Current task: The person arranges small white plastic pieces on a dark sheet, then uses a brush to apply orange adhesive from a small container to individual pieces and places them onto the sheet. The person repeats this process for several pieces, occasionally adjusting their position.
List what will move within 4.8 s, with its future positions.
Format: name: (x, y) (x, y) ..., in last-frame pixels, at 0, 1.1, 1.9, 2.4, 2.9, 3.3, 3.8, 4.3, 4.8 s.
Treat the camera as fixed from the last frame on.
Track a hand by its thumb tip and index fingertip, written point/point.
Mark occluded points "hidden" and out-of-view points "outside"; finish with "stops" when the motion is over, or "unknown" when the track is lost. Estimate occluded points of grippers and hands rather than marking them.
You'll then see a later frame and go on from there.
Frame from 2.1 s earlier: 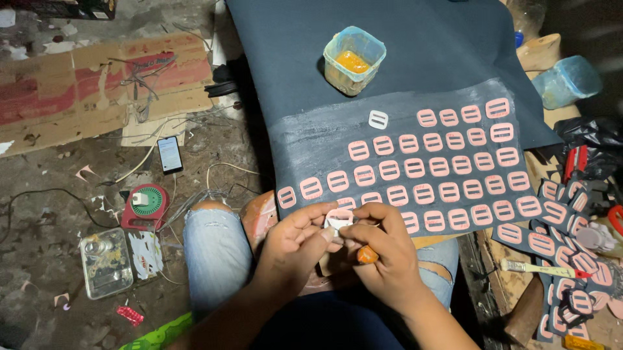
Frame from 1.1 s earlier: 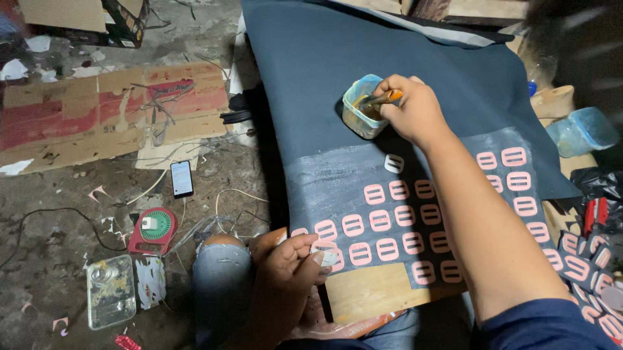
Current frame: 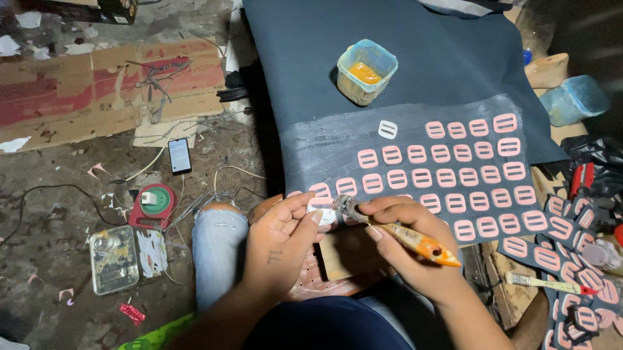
orange-handled glue brush: (399, 233) (410, 250) (404, 249) (430, 127) (410, 92) stops
pink and white slotted buckle piece: (322, 213) (335, 229) (336, 228) (329, 228) (322, 221) (337, 224) (342, 235) stops
left hand: (316, 216)/(316, 196) (331, 235)/(321, 199) (328, 237)/(325, 205) (322, 236)/(317, 223) (312, 227)/(308, 221) (327, 229)/(329, 220) (339, 244)/(334, 226) (332, 243)/(329, 221) (335, 241)/(331, 221)
right hand: (377, 233)/(379, 220) (386, 250)/(388, 240) (383, 246)/(385, 237) (438, 122)/(425, 120) (399, 104)/(391, 107) (350, 238)/(347, 227) (356, 235)/(356, 232) (349, 243)/(350, 237) (354, 237)/(353, 234)

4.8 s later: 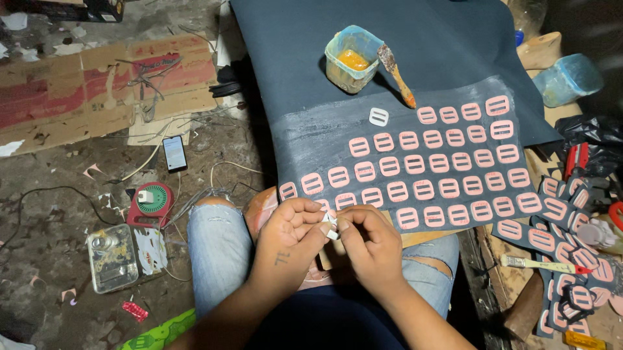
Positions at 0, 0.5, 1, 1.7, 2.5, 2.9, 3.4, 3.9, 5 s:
pink and white slotted buckle piece: (329, 224) (330, 214) (332, 214) (331, 218) (340, 217) (329, 223) (327, 215) (335, 215) (340, 229)
left hand: (325, 227)/(321, 208) (324, 225)/(323, 212) (330, 226)/(327, 215) (325, 222)/(322, 217) (324, 231)/(332, 218) (326, 226)/(314, 216) (321, 222)/(316, 200) (328, 228)/(328, 205) (331, 228)/(333, 225)
right hand: (344, 222)/(343, 220) (344, 222)/(339, 220) (345, 226)/(341, 221) (347, 227)/(339, 222) (342, 233)/(344, 218) (338, 238)/(335, 222) (337, 235)/(341, 217) (352, 226)/(356, 200) (349, 238)/(344, 220)

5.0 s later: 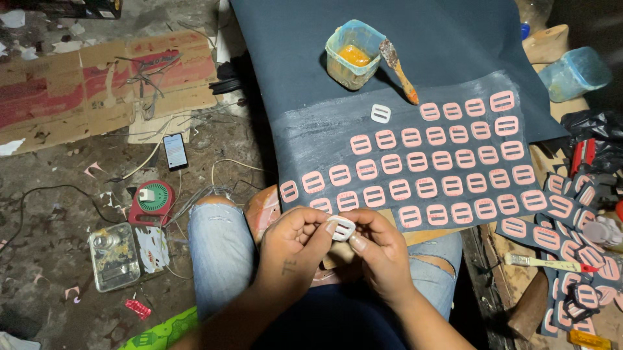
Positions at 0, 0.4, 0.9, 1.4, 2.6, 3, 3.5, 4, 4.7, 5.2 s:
pink and white slotted buckle piece: (341, 228) (342, 229) (341, 220) (337, 222) (345, 217) (335, 222) (333, 215) (337, 209) (335, 142) (335, 144)
left hand: (332, 228)/(334, 225) (331, 231)/(340, 222) (333, 232)/(337, 209) (329, 223)/(337, 212) (333, 231)/(335, 213) (327, 234)/(315, 198) (320, 220)/(319, 203) (325, 207)/(325, 192) (327, 135)/(316, 127) (327, 136)/(313, 127)
right hand: (350, 238)/(345, 220) (360, 222)/(349, 219) (361, 220)/(351, 212) (357, 223)/(349, 210) (345, 226)/(348, 207) (352, 225)/(345, 217) (350, 230)/(347, 216) (355, 216)/(350, 204) (382, 196)/(382, 186) (381, 196)/(379, 187)

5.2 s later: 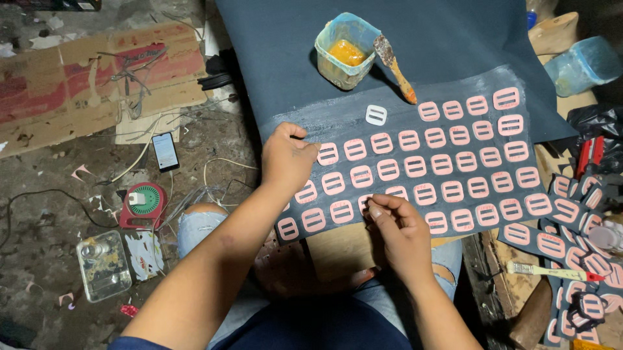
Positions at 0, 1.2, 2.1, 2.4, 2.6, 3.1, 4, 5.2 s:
pink and white slotted buckle piece: (376, 115) (376, 115) (373, 114) (335, 142) (299, 195) (296, 163) stops
left hand: (317, 146)/(303, 135) (317, 146)/(303, 135) (261, 193)/(258, 184) (263, 195)/(269, 191) (287, 196)/(291, 190) (290, 157)/(281, 148) (289, 158)/(280, 152) (254, 165)/(247, 157)
right hand: (376, 210)/(374, 200) (322, 195)/(334, 161) (375, 118)/(382, 106) (341, 152)/(349, 149) (309, 210)/(303, 202) (329, 196)/(328, 182) (328, 196)/(328, 182) (295, 196)/(300, 164)

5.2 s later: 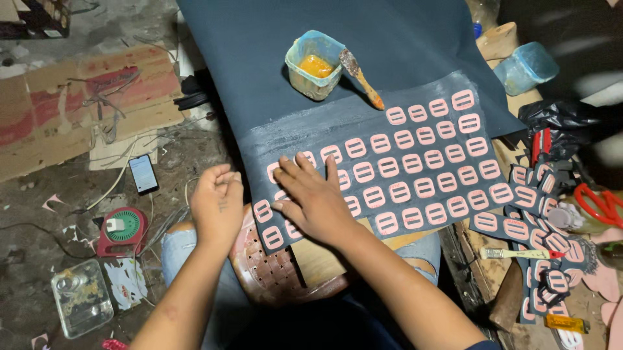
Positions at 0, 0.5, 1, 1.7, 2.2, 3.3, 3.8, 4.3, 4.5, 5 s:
pink and white slotted buckle piece: (395, 116) (394, 114) (397, 117) (399, 106) (409, 115) (298, 166) (270, 171) (254, 180) (256, 176) (253, 182)
left hand: (237, 176)/(229, 169) (242, 201)/(239, 195) (237, 195)/(235, 188) (390, 185)/(389, 151) (371, 194)/(367, 174) (241, 190)/(245, 180) (240, 188)/(246, 174) (239, 187)/(248, 176) (241, 188)/(248, 177) (236, 186)/(247, 177)
right hand: (278, 201)/(281, 170) (395, 111)/(400, 101) (403, 111)/(405, 114) (406, 107)/(410, 103) (425, 123)/(418, 124) (302, 184)/(305, 175) (274, 165)/(271, 162) (263, 172)/(273, 162) (260, 173)/(270, 165) (258, 176)/(273, 170)

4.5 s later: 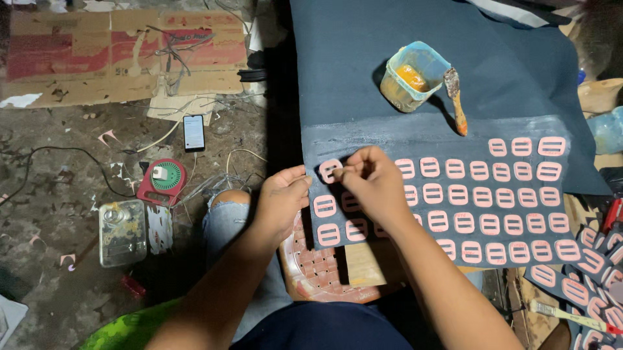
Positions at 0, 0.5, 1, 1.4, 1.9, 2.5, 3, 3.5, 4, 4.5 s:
pink and white slotted buckle piece: (331, 171) (325, 175) (324, 176) (325, 175) (322, 175) (322, 175) (320, 178) (331, 184) stops
left hand: (311, 178)/(318, 169) (310, 176)/(320, 170) (309, 175)/(317, 169) (312, 172)/(322, 168) (318, 173)/(322, 167) (318, 172)/(316, 165) (323, 176)/(311, 160) (398, 236)/(399, 195) (398, 237)/(401, 196) (390, 224)/(398, 195)
right hand: (339, 170)/(350, 165) (336, 172)/(352, 170) (335, 174)/(349, 174) (335, 172)/(349, 173) (356, 170)/(358, 170) (345, 194)/(335, 176) (387, 227)/(405, 196) (541, 232)/(573, 225) (589, 227)/(588, 222) (579, 276)/(561, 261)

